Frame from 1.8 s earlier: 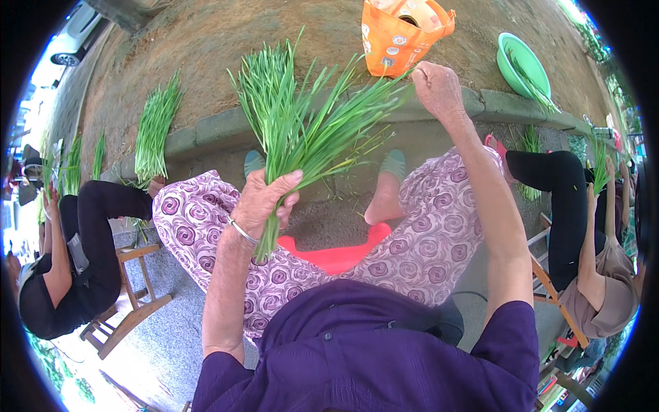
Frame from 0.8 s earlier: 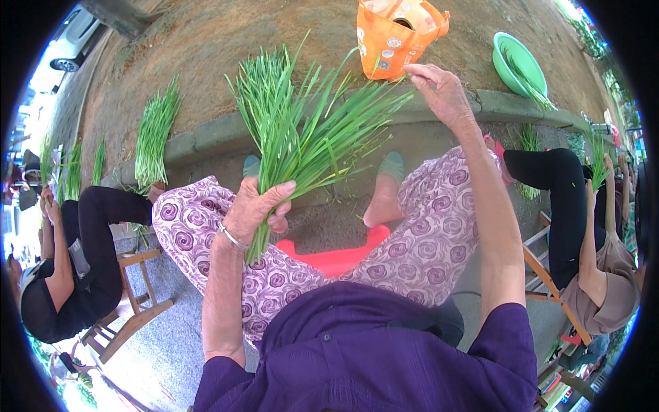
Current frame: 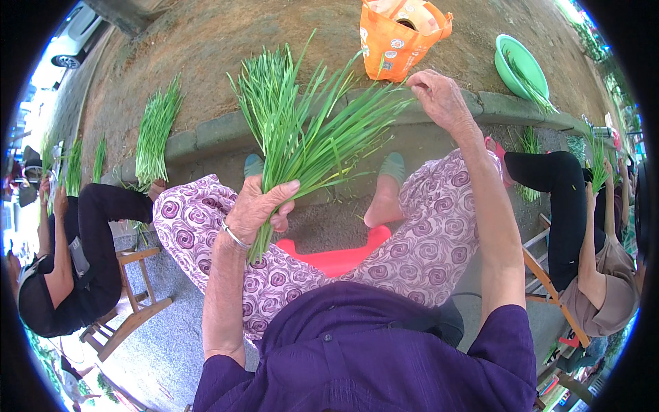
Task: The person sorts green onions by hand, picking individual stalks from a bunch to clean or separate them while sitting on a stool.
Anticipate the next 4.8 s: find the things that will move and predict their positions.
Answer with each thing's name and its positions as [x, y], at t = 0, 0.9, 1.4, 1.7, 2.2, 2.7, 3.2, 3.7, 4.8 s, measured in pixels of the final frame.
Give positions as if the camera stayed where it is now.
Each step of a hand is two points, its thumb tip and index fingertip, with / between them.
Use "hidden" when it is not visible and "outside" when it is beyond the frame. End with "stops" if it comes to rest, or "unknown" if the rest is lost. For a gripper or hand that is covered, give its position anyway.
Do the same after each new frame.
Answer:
bunch of green onions: [299, 157] [299, 158] [312, 158] [302, 157] [304, 158] [315, 161] [314, 161] [314, 160] [302, 154]
right hand: [416, 87]/[415, 85] [418, 89]/[417, 86] [424, 79]/[424, 80] [429, 96]/[432, 102] [435, 80]/[433, 78] [410, 76]/[402, 63] [412, 82]/[409, 74] [413, 80]/[416, 79] [441, 80]/[446, 86]

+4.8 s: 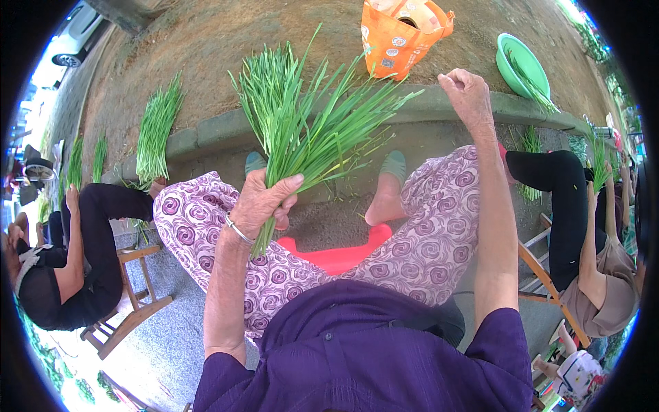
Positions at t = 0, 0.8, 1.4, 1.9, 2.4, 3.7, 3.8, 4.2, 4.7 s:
bunch of green onions: [304, 150] [310, 156] [310, 156] [305, 153] [292, 145] [292, 141] [291, 141] [288, 140] [282, 139]
left hand: [301, 179]/[297, 186] [305, 185]/[297, 196] [304, 186]/[298, 195] [301, 182]/[298, 188] [288, 170]/[286, 179] [285, 172]/[288, 179] [285, 172]/[287, 178] [281, 171]/[284, 179] [276, 168]/[278, 178]
right hand: [443, 78]/[448, 84] [419, 87]/[415, 81] [421, 88]/[420, 85] [437, 72]/[432, 76] [439, 79]/[440, 87] [423, 69]/[422, 61] [423, 70]/[423, 63] [425, 73]/[426, 68] [426, 77]/[427, 73]

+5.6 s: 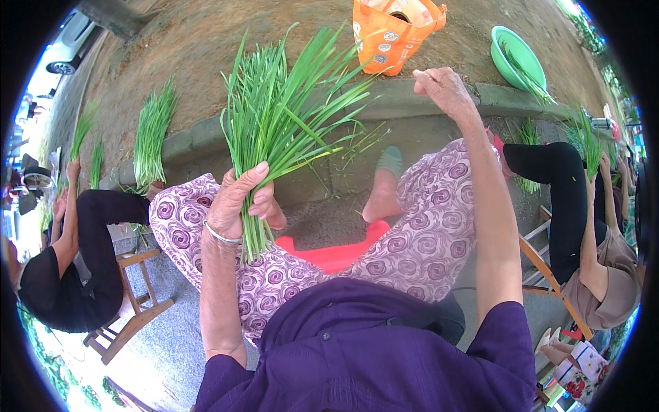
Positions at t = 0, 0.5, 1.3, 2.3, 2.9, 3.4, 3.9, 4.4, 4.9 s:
bunch of green onions: [268, 134] [269, 137] [271, 138] [261, 133] [266, 135] [303, 151] [303, 151] [288, 146] [279, 142]
left hand: [261, 165]/[265, 174] [260, 168]/[264, 180] [261, 169]/[264, 183] [246, 162]/[259, 176] [252, 166]/[256, 194] [279, 184]/[282, 199] [280, 180]/[277, 212] [274, 177]/[279, 190] [267, 169]/[263, 195]
right hand: [419, 80]/[423, 90] [416, 75]/[408, 63] [409, 77]/[406, 73] [415, 92]/[413, 95] [417, 63]/[414, 63] [391, 83]/[373, 70] [391, 89]/[380, 86] [388, 104]/[384, 98] [390, 104]/[390, 101]

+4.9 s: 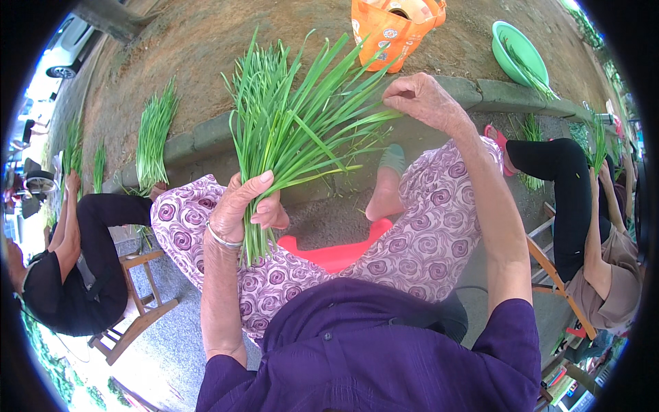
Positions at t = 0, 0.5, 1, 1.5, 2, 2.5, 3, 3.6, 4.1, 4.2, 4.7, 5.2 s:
bunch of green onions: [278, 143] [275, 142] [283, 142] [265, 135] [262, 134] [262, 134] [261, 133] [263, 134] [264, 134] [261, 134] [257, 134] [262, 142]
left hand: [266, 171]/[263, 196] [264, 171]/[265, 191] [275, 172]/[278, 181] [260, 162]/[265, 174] [257, 161]/[264, 173] [256, 161]/[263, 172] [255, 161]/[263, 171] [258, 161]/[264, 173] [261, 162]/[266, 171] [259, 161]/[266, 169] [252, 156]/[266, 163] [274, 166]/[280, 167]
right hand: [390, 102]/[390, 99] [394, 99]/[394, 97] [405, 72]/[405, 80] [409, 70]/[417, 85] [407, 73]/[417, 85] [407, 74]/[417, 86] [407, 75]/[416, 86] [407, 75]/[415, 87] [407, 76]/[415, 88] [406, 76]/[414, 88] [405, 78]/[413, 89] [354, 98]/[355, 102]

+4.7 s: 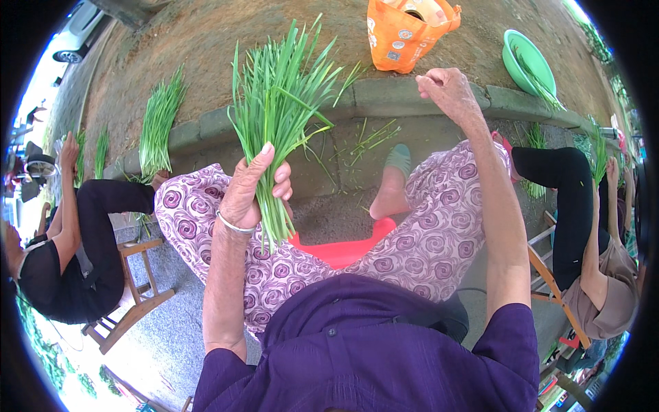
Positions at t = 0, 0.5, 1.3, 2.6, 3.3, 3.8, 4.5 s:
bunch of green onions: [271, 124] [276, 132] [292, 134] [290, 136] [264, 147] [249, 144] [256, 137]
single yellowish green onion leaf: hidden hidden hidden [315, 139] [336, 137] [375, 125] [338, 146]
left hand: [265, 146]/[278, 154] [287, 157]/[292, 159] [286, 148]/[315, 147] [302, 153]/[317, 149] [282, 148]/[287, 147] [262, 143]/[268, 143] [269, 144]/[277, 140]
right hand: [419, 79]/[426, 90] [371, 95]/[371, 99] [314, 146]/[308, 143] [318, 143]/[320, 148] [329, 148]/[336, 146] [371, 130]/[376, 127] [348, 135]/[351, 132]

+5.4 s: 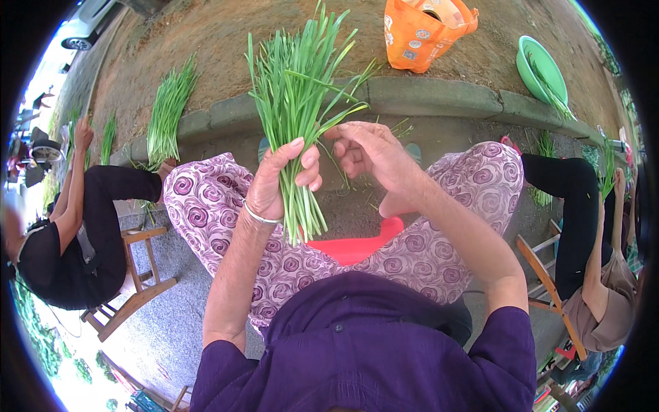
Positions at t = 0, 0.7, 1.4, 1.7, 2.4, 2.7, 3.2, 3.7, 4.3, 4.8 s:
bunch of green onions: [293, 122] [313, 130] [313, 128] [313, 130] [304, 130] [301, 127] [301, 126] [301, 127] [284, 124] [281, 123]
single yellowish green onion leaf: hidden [349, 115] [347, 118] [345, 126] [347, 129] [351, 127] [355, 128] [354, 125] [371, 119] [382, 107]
left hand: [295, 139]/[317, 133] [320, 149]/[335, 149] [316, 143]/[335, 151] [319, 144]/[337, 151] [316, 143]/[332, 143] [311, 138]/[330, 140] [307, 139]/[329, 140] [317, 149]/[327, 141] [302, 137]/[311, 129] [294, 136]/[306, 129]
right hand: [345, 127]/[332, 138] [349, 118]/[344, 128] [351, 119]/[348, 127] [353, 118]/[347, 130] [356, 118]/[351, 125] [358, 118]/[354, 120] [363, 115]/[355, 115] [362, 117]/[355, 118] [380, 106]/[367, 110] [391, 106]/[375, 94]

